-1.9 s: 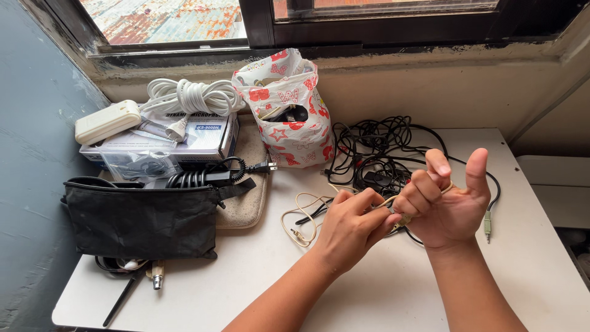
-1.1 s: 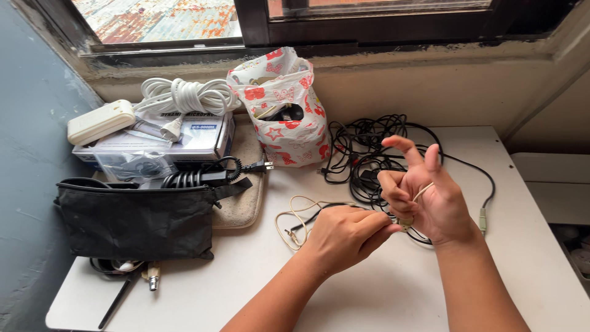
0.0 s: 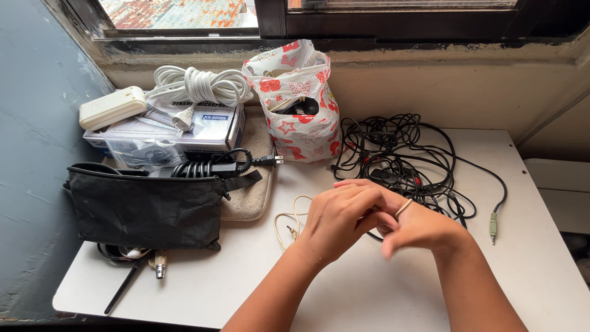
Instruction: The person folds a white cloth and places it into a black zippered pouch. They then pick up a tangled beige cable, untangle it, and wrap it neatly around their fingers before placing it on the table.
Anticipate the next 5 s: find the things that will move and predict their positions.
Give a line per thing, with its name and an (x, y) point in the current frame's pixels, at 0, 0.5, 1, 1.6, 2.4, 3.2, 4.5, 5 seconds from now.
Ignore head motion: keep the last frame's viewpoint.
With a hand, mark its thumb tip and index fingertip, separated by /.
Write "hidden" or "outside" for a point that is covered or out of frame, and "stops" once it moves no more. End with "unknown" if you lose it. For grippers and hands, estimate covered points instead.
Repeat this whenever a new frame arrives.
beige cable: (396, 214) (393, 213) (372, 237) (422, 222) (398, 223) (392, 229) (407, 209) (389, 208)
left hand: (390, 215)/(376, 207) (374, 212)/(367, 205) (366, 198)/(369, 192) (389, 205)/(383, 207) (394, 216)/(379, 219) (379, 213)/(376, 207) (385, 221)/(376, 229) (351, 181)/(346, 186)
right hand: (382, 246)/(346, 192) (361, 221)/(359, 200) (345, 256)/(314, 261) (436, 191)/(425, 130) (392, 165)/(356, 185) (364, 253)/(355, 266) (382, 188)/(354, 182) (363, 227)/(351, 215)

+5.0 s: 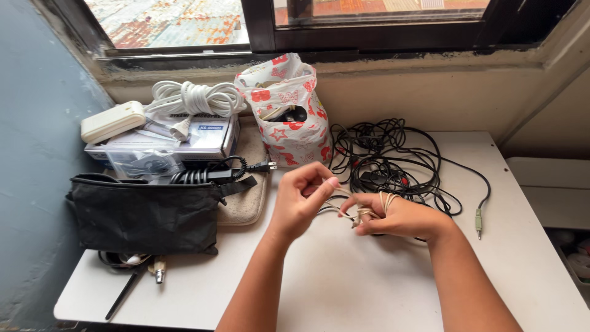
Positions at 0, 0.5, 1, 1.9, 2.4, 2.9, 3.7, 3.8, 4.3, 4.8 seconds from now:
beige cable: (376, 207) (387, 199) (361, 257) (467, 292) outside outside outside outside outside (524, 312)
left hand: (339, 181)/(335, 187) (259, 175)/(263, 180) (232, 127)/(233, 117) (313, 155)/(322, 154) (412, 284)/(434, 209) (449, 315)/(461, 275) (411, 316)/(436, 236) (395, 281)/(430, 212) (454, 284)/(466, 263) (423, 312)/(415, 312)
right hand: (353, 226)/(343, 216) (362, 197)/(359, 203) (332, 245)/(321, 266) (472, 260)/(416, 248) (522, 250)/(447, 209) (569, 262)/(481, 189) (554, 270)/(536, 232) (535, 265)/(510, 239) (548, 291)/(517, 276) (589, 238)/(537, 172)

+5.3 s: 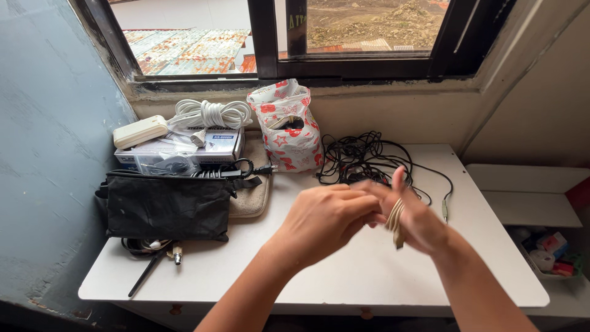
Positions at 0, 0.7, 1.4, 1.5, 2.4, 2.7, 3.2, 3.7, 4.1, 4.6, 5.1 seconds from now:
beige cable: (395, 219) (364, 207) (355, 188) (353, 188) (345, 184) (341, 179) (331, 175) (340, 178) (332, 191) (330, 184) (328, 183)
left hand: (376, 219)/(370, 218) (356, 190)/(357, 191) (342, 187)/(343, 189) (344, 188)/(345, 188) (341, 182)/(340, 179) (338, 178)/(338, 184) (324, 171)/(326, 175) (332, 179)/(325, 163) (331, 180)/(329, 169) (324, 172)/(320, 172) (324, 171)/(319, 172)
right hand: (402, 170)/(346, 190) (353, 210)/(349, 246) (354, 180)/(359, 212) (356, 181)/(363, 210) (358, 172)/(355, 207) (362, 160)/(364, 190) (347, 165)/(345, 179) (351, 169)/(352, 183) (339, 184)/(339, 195) (345, 177)/(337, 191) (344, 177)/(344, 189)

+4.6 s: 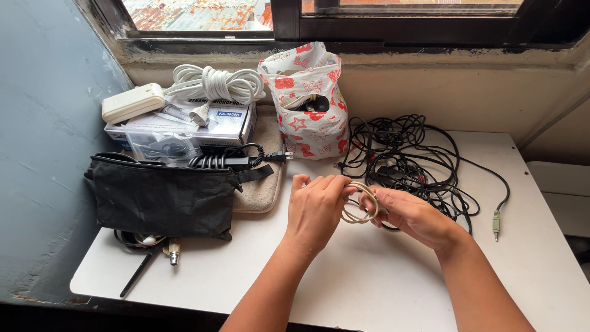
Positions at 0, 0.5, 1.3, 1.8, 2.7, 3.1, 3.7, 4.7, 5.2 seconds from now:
beige cable: (359, 202) (357, 201) (369, 192) (359, 189) (371, 196) (369, 200) (381, 204) (364, 203) (374, 197)
left hand: (353, 187)/(346, 186) (352, 186)/(345, 185) (349, 176)/(352, 193) (342, 170)/(347, 190) (351, 180)/(360, 199) (346, 186)/(352, 182) (370, 186)/(376, 178) (363, 202)/(353, 184) (371, 203)/(360, 190)
right hand: (379, 192)/(367, 209) (378, 192)/(376, 208) (395, 173)/(376, 196) (383, 185)/(368, 197) (394, 183)/(369, 197) (387, 192)/(380, 203) (397, 191)/(393, 203) (380, 194)/(373, 206) (396, 183)/(392, 197)

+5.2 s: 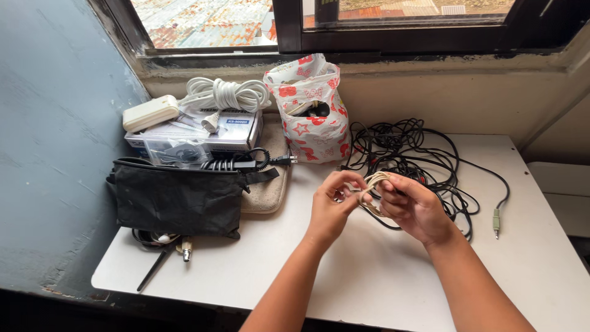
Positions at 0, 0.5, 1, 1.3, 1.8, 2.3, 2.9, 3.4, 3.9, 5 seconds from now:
beige cable: (375, 192) (375, 193) (378, 188) (387, 187) (383, 194) (374, 192) (365, 197) (371, 204) (363, 199) (380, 181)
left hand: (373, 197)/(362, 185) (346, 176)/(364, 179) (345, 185)/(351, 174) (347, 183)/(357, 181) (364, 186)/(373, 187) (368, 200)/(365, 189) (358, 200)/(357, 189) (371, 206)/(354, 176) (358, 196)/(362, 199) (354, 184)/(363, 177)
right hand: (395, 178)/(393, 192) (396, 180)/(388, 192) (391, 180)/(387, 191) (398, 177)/(393, 188) (402, 178)/(397, 189) (384, 182)/(381, 192) (378, 189)/(375, 200) (384, 187)/(381, 199) (371, 188)/(370, 201) (390, 172)/(381, 178)

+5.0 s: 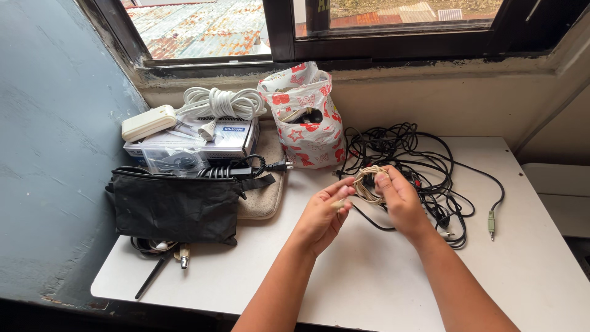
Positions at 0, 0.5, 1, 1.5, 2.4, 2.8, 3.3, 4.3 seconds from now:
beige cable: (371, 184) (373, 191) (360, 187) (352, 192) (371, 181) (382, 176) (378, 185) (353, 201)
left hand: (345, 187)/(354, 180) (347, 191)/(349, 191) (348, 190)/(355, 186) (350, 199)/(356, 199) (342, 183)/(351, 188) (342, 185)/(346, 181) (346, 205)/(364, 195) (345, 186)/(346, 187)
right hand: (380, 175)/(371, 181) (390, 175)/(388, 188) (376, 178)/(366, 189) (366, 182)/(355, 189) (387, 171)/(382, 182) (400, 165)/(391, 176) (392, 171)/(383, 183) (365, 187)/(353, 189)

